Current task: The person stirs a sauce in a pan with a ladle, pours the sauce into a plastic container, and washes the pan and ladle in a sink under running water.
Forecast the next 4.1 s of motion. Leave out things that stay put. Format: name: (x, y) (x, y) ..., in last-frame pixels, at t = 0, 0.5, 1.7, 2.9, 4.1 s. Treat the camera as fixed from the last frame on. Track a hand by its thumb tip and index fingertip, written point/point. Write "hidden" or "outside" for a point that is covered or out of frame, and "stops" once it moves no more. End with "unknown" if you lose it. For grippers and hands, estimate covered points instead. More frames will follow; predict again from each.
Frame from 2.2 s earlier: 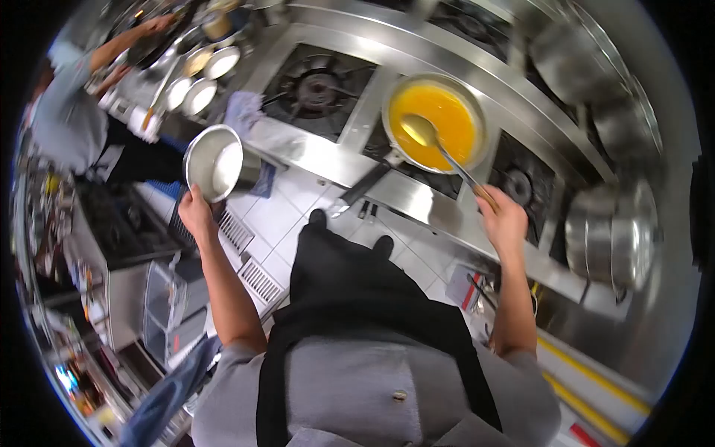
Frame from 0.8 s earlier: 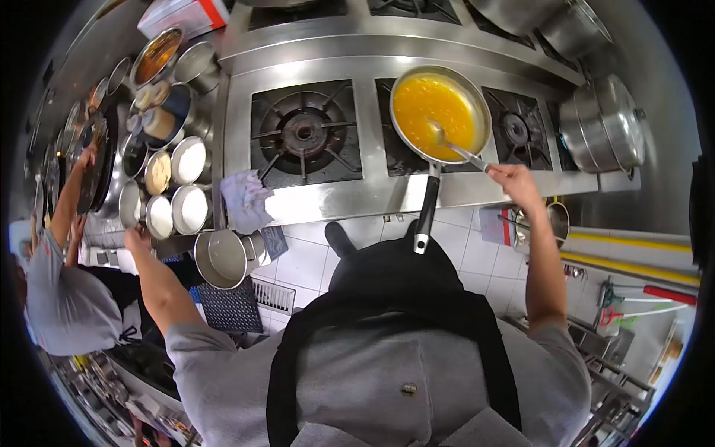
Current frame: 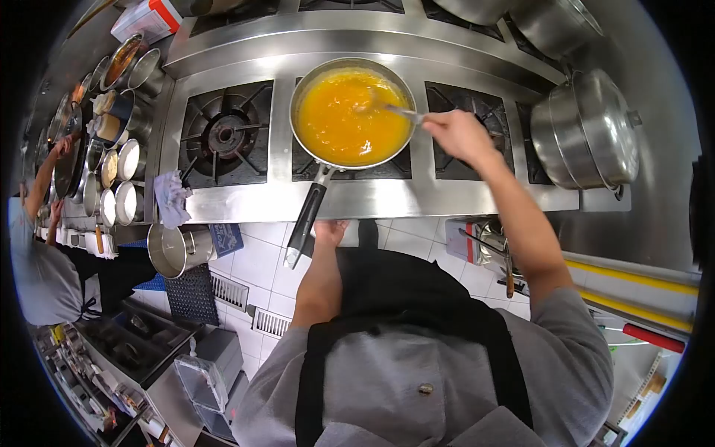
frying pan with black handle: (353, 114) (353, 114) (405, 145) (513, 412) (526, 384)
metal ladle with wooden handle: (404, 113) (390, 121) (447, 204) (491, 439) (519, 418)
left hand: (326, 207)/(335, 204) (327, 201)/(329, 197) (347, 233)/(328, 234) (488, 427)/(487, 421) (517, 401)/(517, 396)
right hand: (431, 128)/(429, 123) (419, 134)/(417, 129) (431, 266)/(444, 265) outside (507, 439)/(506, 439)

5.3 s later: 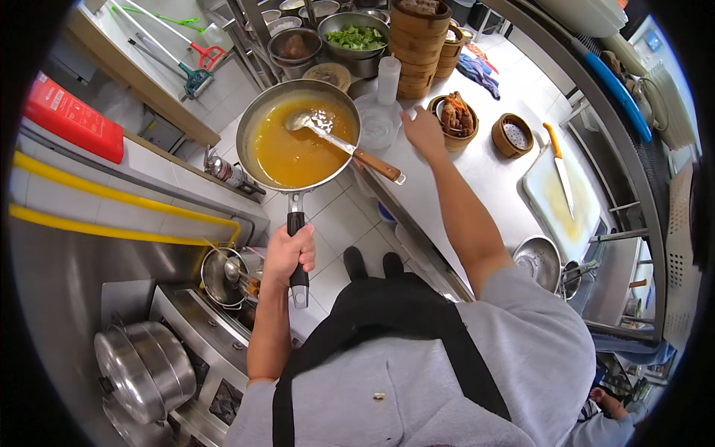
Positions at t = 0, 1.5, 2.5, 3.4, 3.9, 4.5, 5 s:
frying pan with black handle: (298, 135) (334, 87) (343, 73) (342, 59) (343, 52) (349, 54) (357, 57)
metal ladle with wooden handle: (342, 144) (380, 68) (392, 55) (396, 46) (417, 40) (416, 76) (413, 98)
left hand: (311, 224)/(302, 238) (338, 169)/(327, 178) (337, 157)/(327, 169) (332, 152)/(320, 166) (329, 154)/(314, 161) (325, 155)/(312, 158) (330, 160)/(316, 158)
right hand: (400, 113)/(409, 117) (419, 89)/(425, 81) (434, 81)/(437, 70) (442, 78)/(441, 66) (456, 71)/(455, 57) (460, 100)/(454, 86) (466, 113)/(455, 99)

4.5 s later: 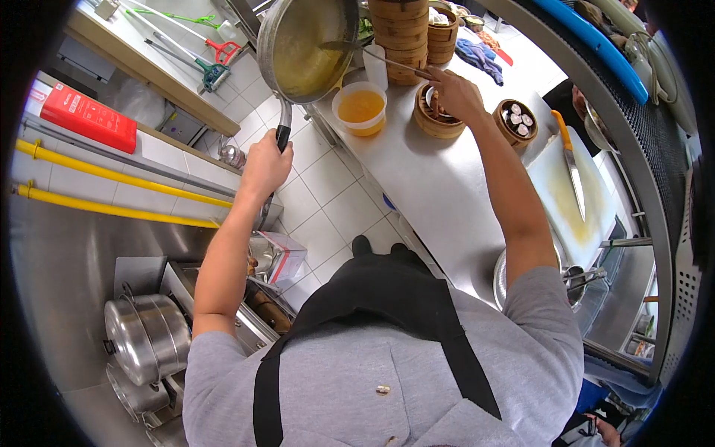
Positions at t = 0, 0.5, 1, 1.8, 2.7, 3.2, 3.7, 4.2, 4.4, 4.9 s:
frying pan with black handle: (308, 47) (319, 49) (324, 49) (315, 50) (321, 47) stops
metal ladle with wooden handle: (384, 60) (384, 83) (391, 90) (353, 49) (377, 26) (374, 32) (371, 32) (382, 41) (389, 29) (390, 21)
left hand: (290, 143)/(279, 145) (297, 147)/(286, 145) (301, 145)/(290, 143) (304, 149)/(296, 158) (305, 148)/(298, 155) (305, 146)/(296, 154) stops
right hand: (436, 82)/(431, 68) (445, 95)/(434, 82) (452, 101)/(441, 86) (409, 60)/(400, 45) (432, 47)/(425, 33) (440, 55)/(424, 41) (444, 57)/(431, 42) (453, 64)/(434, 48) (460, 59)/(444, 39) (458, 53)/(445, 35)

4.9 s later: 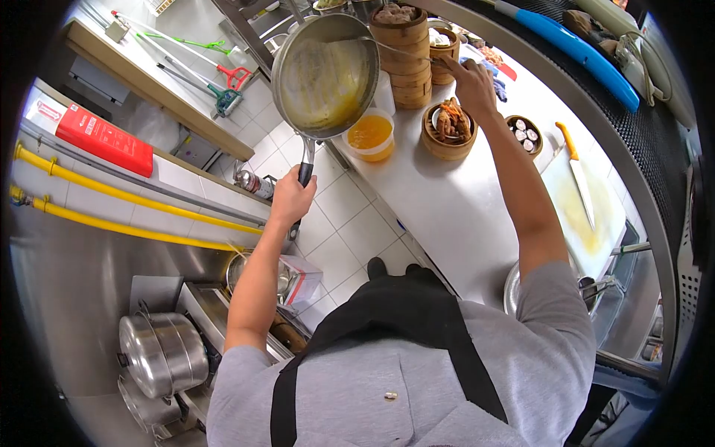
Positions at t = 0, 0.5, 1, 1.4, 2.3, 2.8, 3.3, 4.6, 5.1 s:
frying pan with black handle: (325, 76) (332, 80) (342, 83) (350, 83) (346, 81) (281, 111) (219, 146) (235, 19) (257, 27)
metal ladle with wooden handle: (391, 48) (395, 62) (392, 106) (397, 102) (403, 109) (316, 110) (243, 137) (248, 14) (246, 12)
left hand: (315, 178)/(305, 181) (314, 181)/(305, 179) (318, 180)/(308, 177) (320, 178)/(310, 176) (319, 175)/(310, 172) (304, 177)/(301, 189) (235, 172)/(232, 179) (239, 26)/(238, 27) (263, 30)/(263, 30)
right hand: (458, 76)/(444, 59) (465, 84)/(448, 67) (453, 112)/(442, 100) (450, 101)/(438, 92) (461, 108)/(446, 99) (360, 147)/(359, 130) (257, 154)/(263, 151) (247, 22)/(251, 22) (252, 11)/(253, 11)

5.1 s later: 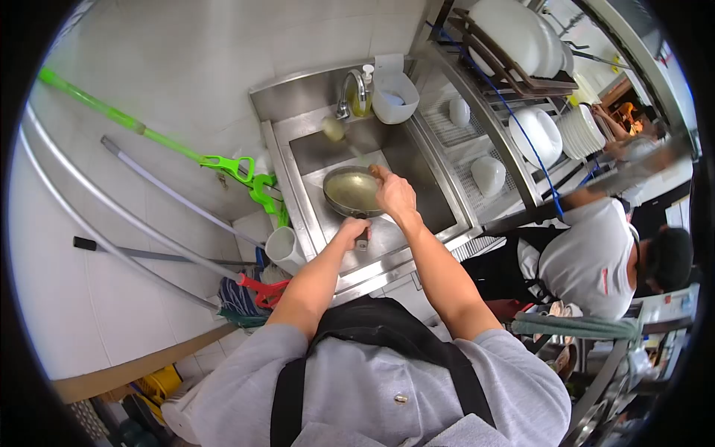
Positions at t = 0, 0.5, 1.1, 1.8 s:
metal ladle with wooden handle: (357, 154) (375, 203) (359, 176) (374, 202)
left hand: (371, 224)/(371, 227) (362, 233)/(355, 239) (345, 204)/(349, 208) (353, 202)/(358, 205)
right hand: (382, 181)/(380, 169) (389, 223)/(388, 220) (365, 189)/(363, 196) (386, 225)/(383, 224)

